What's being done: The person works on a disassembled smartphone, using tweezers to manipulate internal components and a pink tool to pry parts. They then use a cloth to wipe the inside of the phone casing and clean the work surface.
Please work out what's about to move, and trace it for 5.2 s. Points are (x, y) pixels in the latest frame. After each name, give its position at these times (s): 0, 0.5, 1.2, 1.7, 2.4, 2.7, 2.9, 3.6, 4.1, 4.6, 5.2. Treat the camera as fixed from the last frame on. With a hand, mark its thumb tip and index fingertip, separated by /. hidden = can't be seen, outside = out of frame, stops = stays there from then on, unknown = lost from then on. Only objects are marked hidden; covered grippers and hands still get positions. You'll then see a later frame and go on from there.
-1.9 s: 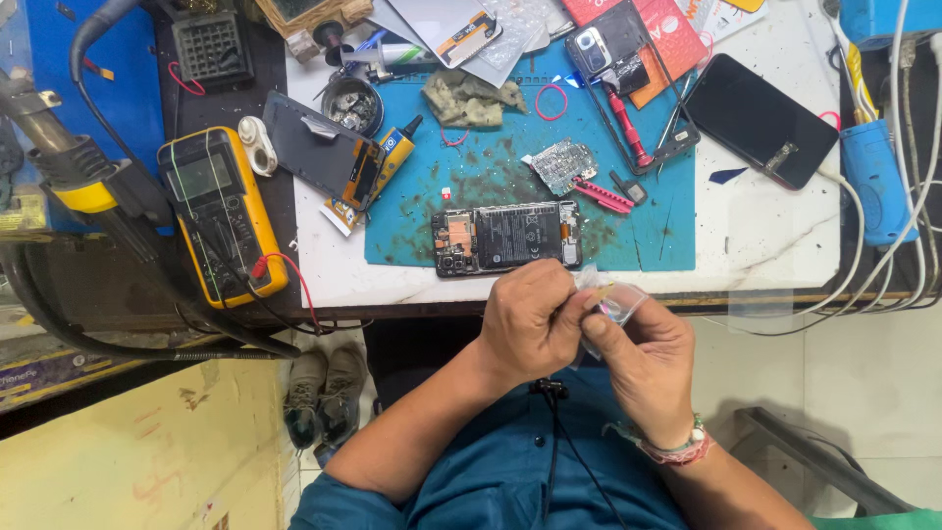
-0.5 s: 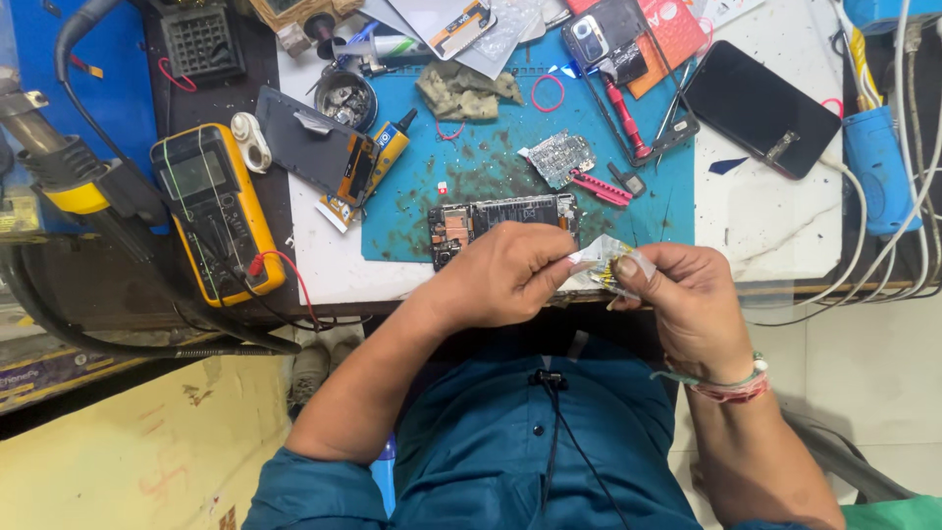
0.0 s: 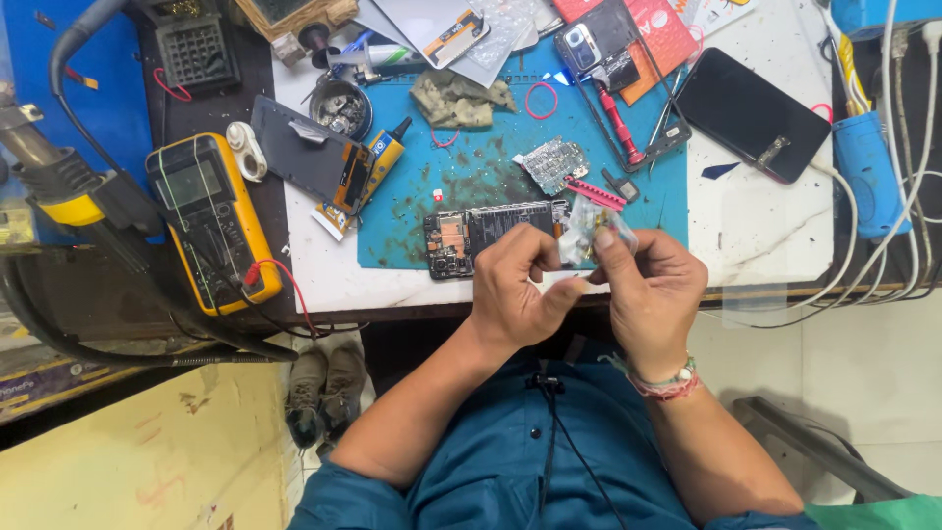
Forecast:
small clear plastic bag: (595, 236) (576, 253) (573, 231) (557, 228) (562, 197) (591, 209) (569, 196) (608, 173) (604, 172) (801, 20) (801, 20)
small charging port board: (598, 228) (572, 263) (572, 233) (567, 224) (591, 197) (597, 194) (591, 198) (597, 173) (594, 176) (553, 186) (577, 217)
left hand: (596, 278)/(551, 265) (551, 254)/(529, 267) (556, 221)/(550, 213) (530, 203)/(529, 214) (523, 177)/(526, 178) (581, 263)/(579, 249) (605, 325)/(579, 297) (570, 205)/(575, 198) (552, 196)/(562, 192) (536, 202)/(547, 197) (565, 262)/(569, 218)
right hand: (606, 236)/(603, 245) (575, 254)/(565, 260) (574, 230)/(555, 234) (583, 210)/(571, 210) (583, 203)/(577, 184) (599, 203)/(595, 177) (608, 198)/(607, 176) (610, 207)/(615, 183) (630, 208)/(650, 202) (600, 217)/(601, 188) (590, 214)/(586, 209)

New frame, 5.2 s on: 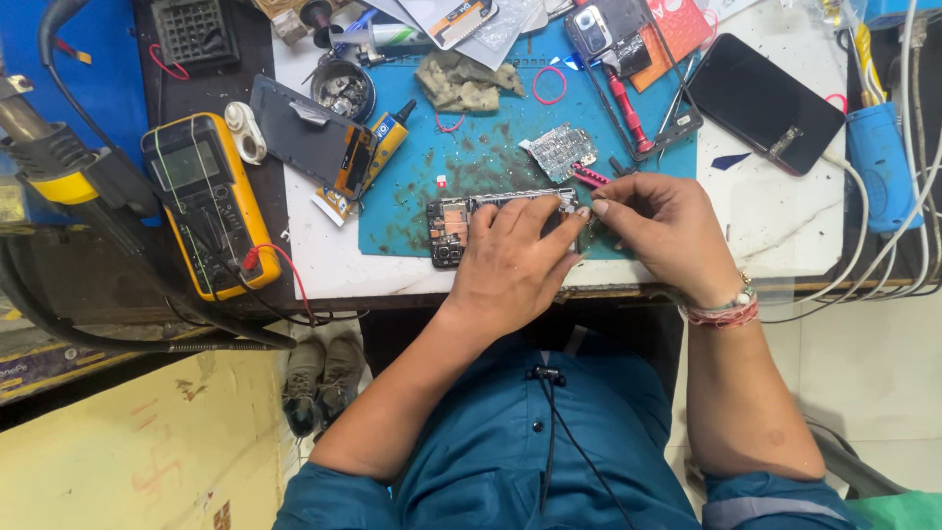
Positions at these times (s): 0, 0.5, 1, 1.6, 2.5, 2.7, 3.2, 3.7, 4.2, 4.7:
left hand: (575, 259)/(582, 213) (576, 261)/(565, 221) (576, 260)/(562, 219) (575, 261)/(559, 216) (571, 227)/(560, 218) (571, 223)/(570, 201) (572, 225)/(577, 191) (563, 231)/(564, 193) stops
right hand: (601, 209)/(596, 204) (621, 208)/(623, 195) (597, 204)/(593, 195) (591, 216)/(591, 207) (597, 210)/(612, 199) (597, 210)/(612, 198) (587, 204)/(605, 188) (580, 202)/(599, 198) (581, 214)/(598, 207) (580, 210)/(603, 206)

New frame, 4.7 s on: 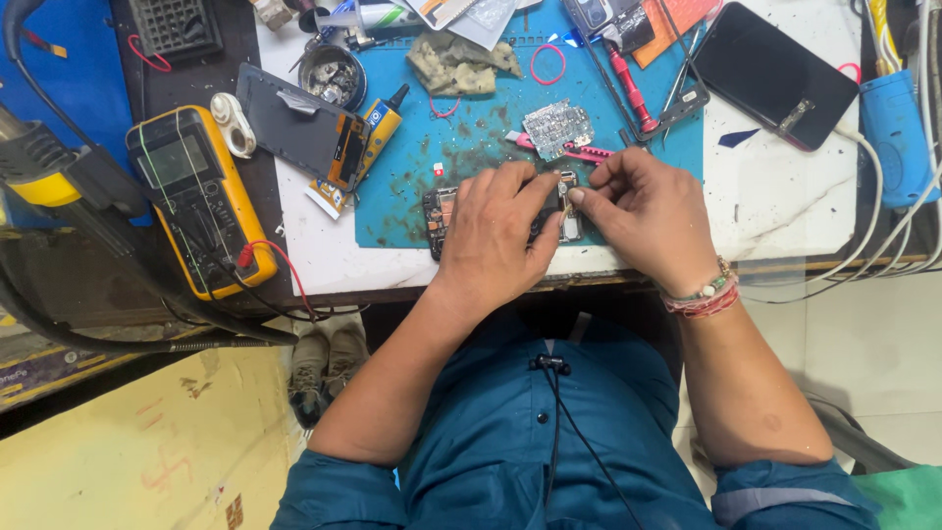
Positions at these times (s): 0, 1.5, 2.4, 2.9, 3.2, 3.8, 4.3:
small black speaker module: (631, 141) (631, 141) (631, 141) (641, 153) (643, 154) (581, 221) (578, 223)
left hand: (559, 222)/(558, 175) (565, 247)/(559, 208) (575, 250)/(558, 204) stops
right hand: (577, 193)/(601, 189) (584, 193)/(598, 185) (683, 159)/(688, 156) (644, 162)/(667, 154) (647, 166)/(675, 152) (587, 220)/(609, 211) (588, 222)/(601, 219)

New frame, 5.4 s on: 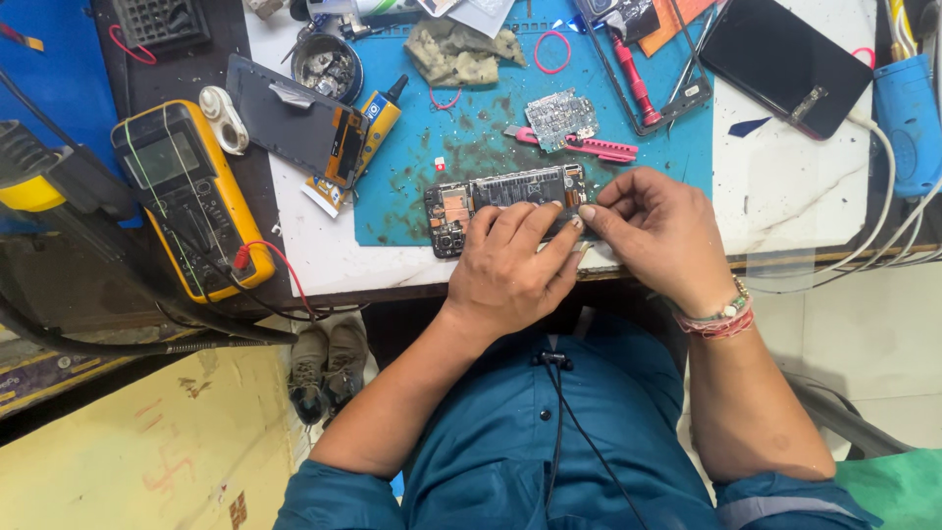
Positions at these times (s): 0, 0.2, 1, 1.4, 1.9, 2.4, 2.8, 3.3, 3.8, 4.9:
right hand: (590, 210)/(605, 207) (588, 214)/(609, 215) (582, 208)/(607, 223) (567, 192)/(601, 206) (571, 190)/(593, 193) (572, 191)/(602, 190) (577, 188)/(604, 186) (595, 225)/(577, 186) (613, 238)/(584, 187) (600, 232)/(581, 183)

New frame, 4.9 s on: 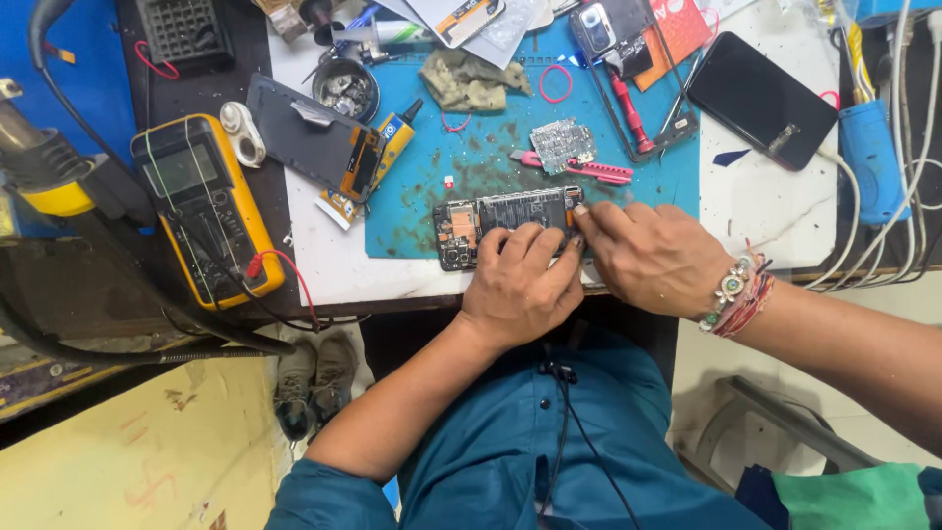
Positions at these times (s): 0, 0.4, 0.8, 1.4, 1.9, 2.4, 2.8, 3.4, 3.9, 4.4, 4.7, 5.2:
red precision screwdriver: (627, 110) (627, 110) (632, 101) (612, 95) (497, 123) (514, 126) (671, 178) (652, 237) (649, 242) (654, 228) (633, 220) (624, 221)
left hand: (575, 274)/(574, 242) (575, 271)/(577, 238) (572, 268)/(574, 238) (572, 270)/(575, 239) (576, 273)/(566, 261) (577, 275)/(566, 262) (576, 266)/(574, 240) stops
right hand: (602, 253)/(586, 207) (612, 213)/(596, 190) (632, 116)/(650, 120) (606, 91)/(612, 85) (485, 128)/(509, 91) (502, 124)/(524, 96) (667, 168)/(713, 136) (656, 228)/(691, 199) (644, 238)/(686, 203) (642, 235)/(684, 198) (621, 228)/(657, 188) (616, 230)/(647, 187)

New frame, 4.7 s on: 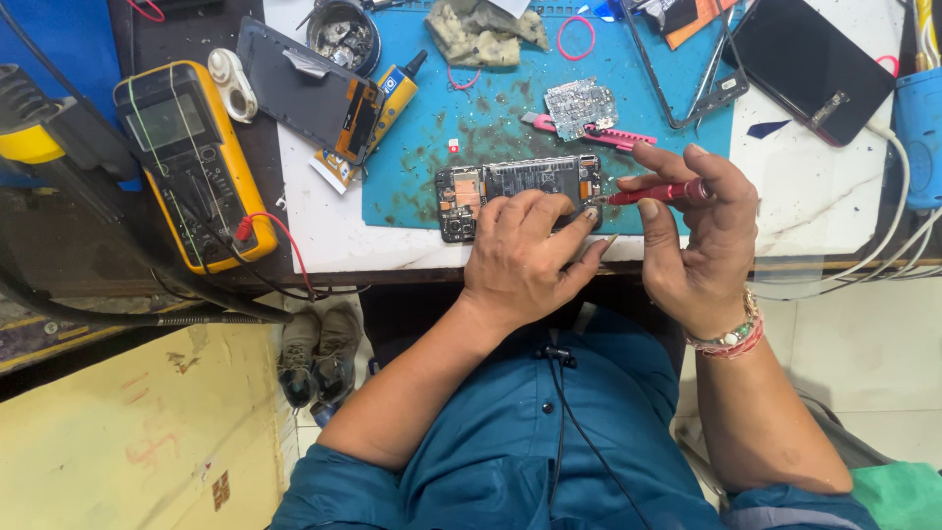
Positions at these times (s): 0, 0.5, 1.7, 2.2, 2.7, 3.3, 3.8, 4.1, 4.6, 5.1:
disassembled smartphone: (518, 197) (518, 197) (518, 197) (518, 197) (518, 197) (518, 197) (521, 192) (524, 187) (508, 167) (506, 167)
red precision screwdriver: (659, 193) (651, 194) (607, 185) (616, 187) (614, 226) (758, 61) outside stops
metal tweezers: (709, 68) (709, 68) (709, 68) (709, 68) (709, 68) (709, 68) (709, 68) (705, 83) (786, 139) (652, 211)
phone back frame with camera cover: (677, 40) (677, 40) (677, 40) (677, 40) (677, 40) (677, 40) (677, 40) outside outside outside
left hand: (601, 245)/(590, 212) (600, 246)/(591, 215) (597, 241)/(590, 211) (598, 250)/(597, 210) (561, 247)/(557, 223) (498, 128)/(479, 57) (561, 251)/(574, 179) (556, 271)/(571, 181) (560, 251)/(556, 217) (556, 252)/(559, 235)
right hand: (643, 202)/(689, 157) (637, 204)/(677, 156) (606, 199)/(637, 191) (614, 188)/(663, 186) (627, 226)/(616, 215) (768, 92)/(776, 78) (743, 93)/(747, 84) (703, 88)/(743, 51) (781, 152)/(799, 141) (618, 217)/(618, 199)

